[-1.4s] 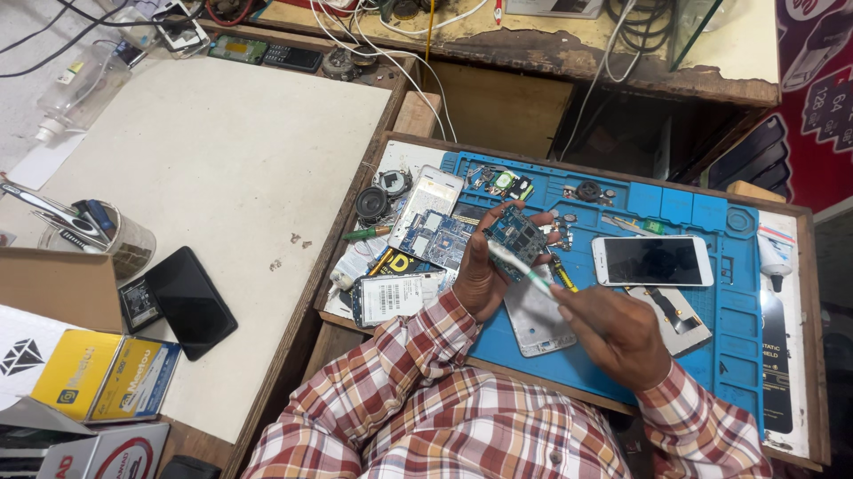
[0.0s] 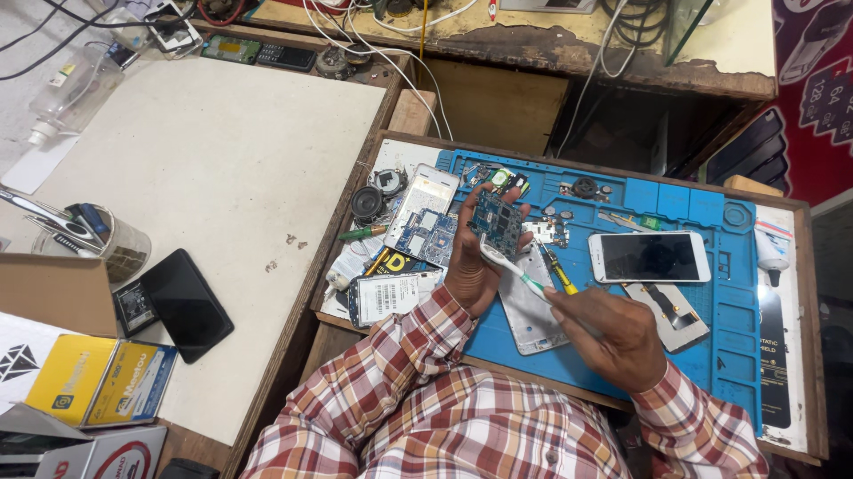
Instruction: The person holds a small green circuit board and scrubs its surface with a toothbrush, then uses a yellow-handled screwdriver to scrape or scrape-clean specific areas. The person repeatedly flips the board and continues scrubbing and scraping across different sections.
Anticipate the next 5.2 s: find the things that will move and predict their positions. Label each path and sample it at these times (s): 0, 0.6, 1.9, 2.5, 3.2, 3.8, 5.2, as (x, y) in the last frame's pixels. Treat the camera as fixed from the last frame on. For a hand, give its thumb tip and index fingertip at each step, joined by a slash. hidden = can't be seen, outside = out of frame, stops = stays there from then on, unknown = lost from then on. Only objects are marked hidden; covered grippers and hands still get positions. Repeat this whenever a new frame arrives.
small green circuit board: (496, 225) (494, 232) (513, 243) (529, 253) (518, 238) (502, 239) (493, 230)
green and white toothbrush: (530, 282) (552, 260) (550, 260) (541, 275) (537, 277) (555, 257) (560, 253)
left hand: (463, 240)/(487, 187) (450, 235)/(497, 189) (469, 233)/(525, 201) (498, 260)/(539, 207) (485, 251)/(520, 192) (446, 229)/(519, 197) (429, 214)/(511, 193)
right hand: (564, 319)/(550, 290) (574, 294)/(569, 267) (569, 299)/(565, 272) (559, 307)/(556, 281) (560, 309)/(552, 283) (574, 291)/(571, 264) (581, 289)/(578, 264)

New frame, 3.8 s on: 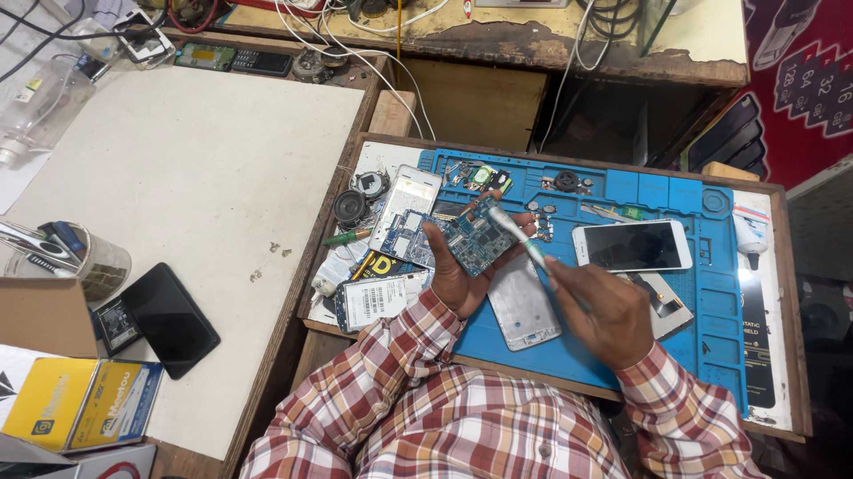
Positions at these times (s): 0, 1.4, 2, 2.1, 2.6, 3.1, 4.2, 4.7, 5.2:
small green circuit board: (480, 237) (471, 228) (472, 228) (482, 235) (484, 235) (474, 228) (472, 226) (490, 231) (470, 222)
green and white toothbrush: (533, 251) (538, 248) (537, 246) (542, 245) (538, 247) (522, 272) (514, 275) stops
left hand: (422, 230)/(495, 193) (406, 216)/(488, 190) (407, 213)/(494, 193) (420, 212)/(508, 201) (424, 220)/(504, 201) (428, 227)/(477, 195) (431, 222)/(469, 192) (487, 258)/(475, 191) (450, 237)/(458, 186)
right hand: (553, 284)/(548, 258) (560, 282)/(556, 257) (562, 283)/(556, 258) (563, 281)/(560, 256) (560, 283)/(555, 257) (550, 306)/(540, 278) (542, 310)/(532, 282) stops

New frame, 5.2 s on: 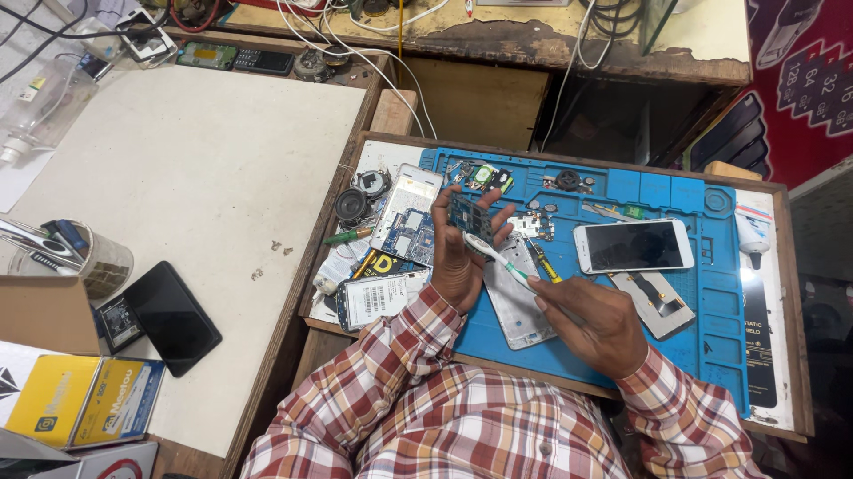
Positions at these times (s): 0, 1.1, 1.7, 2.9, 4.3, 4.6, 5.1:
small green circuit board: (471, 221) (467, 225) (484, 234) (452, 222) (477, 229) (471, 236) (483, 242)
green and white toothbrush: (514, 271) (525, 257) (539, 247) (531, 260) (509, 286) (506, 268) (506, 256)
left hand: (450, 235)/(459, 185) (412, 208)/(488, 186) (431, 212)/(508, 196) (396, 212)/(468, 189) (434, 225)/(488, 188) (420, 223)/(483, 181) (440, 221)/(505, 192)
right hand: (543, 308)/(533, 279) (544, 295)/(536, 266) (554, 281)/(551, 253) (546, 292)/(543, 264) (529, 317)/(522, 287) (532, 306)/(527, 274) (535, 295)/(533, 267)

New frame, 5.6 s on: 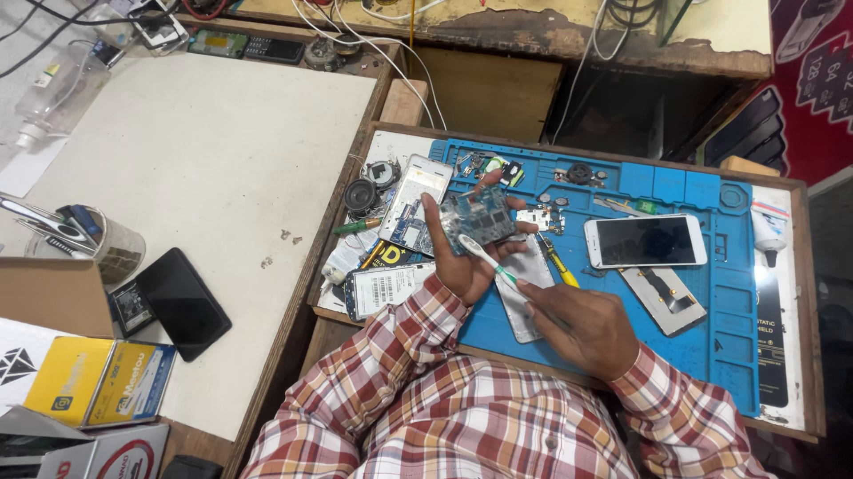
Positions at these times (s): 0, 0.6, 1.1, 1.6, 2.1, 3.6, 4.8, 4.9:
small green circuit board: (477, 220) (475, 215) (527, 291) (571, 254) (576, 258) (572, 266) (566, 271) (566, 271)
green and white toothbrush: (508, 277) (571, 235) (535, 208) stops
left hand: (417, 200)/(499, 172) (422, 196)/(485, 166) (508, 231)/(575, 246) (513, 250)/(542, 204) (563, 303)/(544, 221) (562, 324)/(544, 225) (560, 333)/(552, 227) (559, 332)/(553, 227)
right hand: (530, 311)/(521, 282) (589, 269)/(589, 248) (560, 292)/(559, 270) (598, 268)/(595, 260) (607, 264)/(604, 257) (604, 267)/(594, 255) (601, 269)/(589, 260) (599, 269)/(586, 261)

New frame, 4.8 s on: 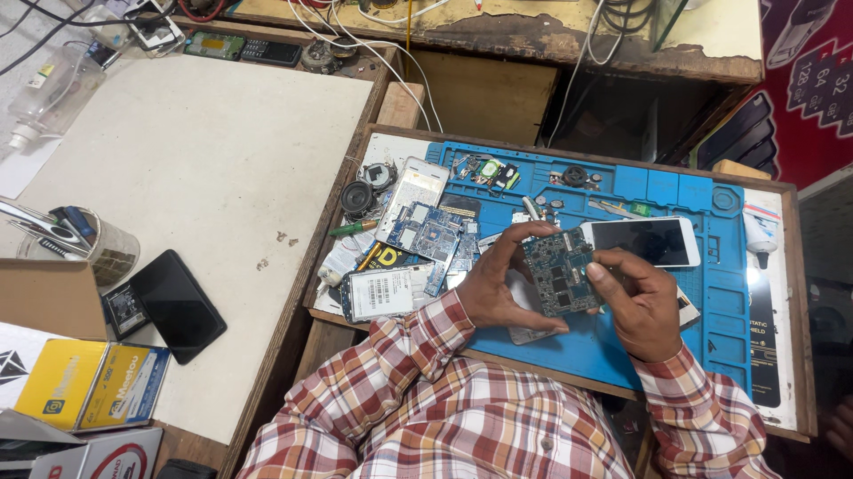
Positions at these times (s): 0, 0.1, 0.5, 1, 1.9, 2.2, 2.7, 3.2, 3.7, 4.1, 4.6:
small green circuit board: (561, 273) (561, 273) (557, 277) (556, 277) (565, 266) (568, 262) (568, 262) (566, 263) (564, 263) (564, 254) (564, 256)
left hand: (555, 335)/(548, 230) (555, 334)/(549, 230) (554, 349)/(555, 233) (556, 347)/(557, 232) (557, 333)/(547, 222) (557, 327)/(544, 218) (555, 326)/(541, 218) (553, 324)/(537, 219) (552, 326)/(534, 222) (553, 321)/(526, 214) (553, 315)/(529, 216)

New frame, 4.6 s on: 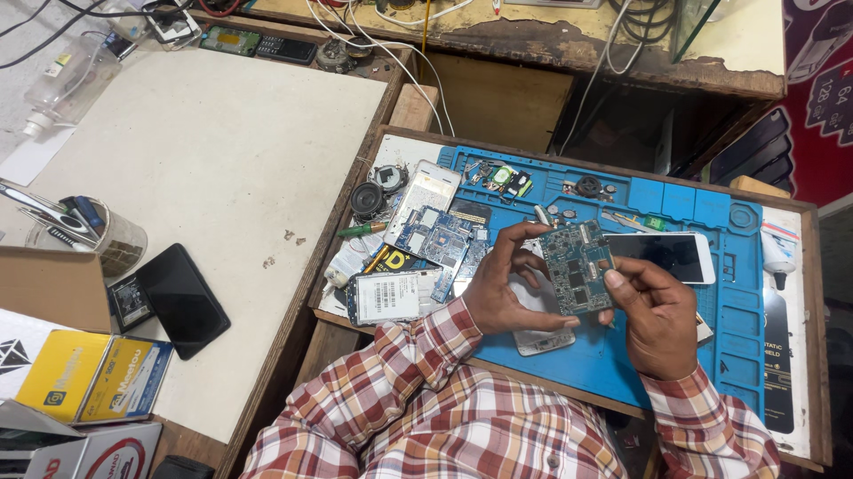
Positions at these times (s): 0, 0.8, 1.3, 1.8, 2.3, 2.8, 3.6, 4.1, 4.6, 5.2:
small green circuit board: (578, 267) (576, 270) (575, 271) (570, 276) (569, 276) stops
left hand: (566, 328)/(545, 226) (565, 336)/(549, 229) (563, 334)/(549, 230) (563, 341)/(552, 232) (561, 341)/(552, 230) (559, 341)/(555, 231) stops
right hand: (612, 278)/(602, 263) (610, 281)/(598, 266) (610, 281)/(598, 266) (605, 284)/(593, 271) (603, 286)/(591, 272) (600, 285)/(586, 273) stops

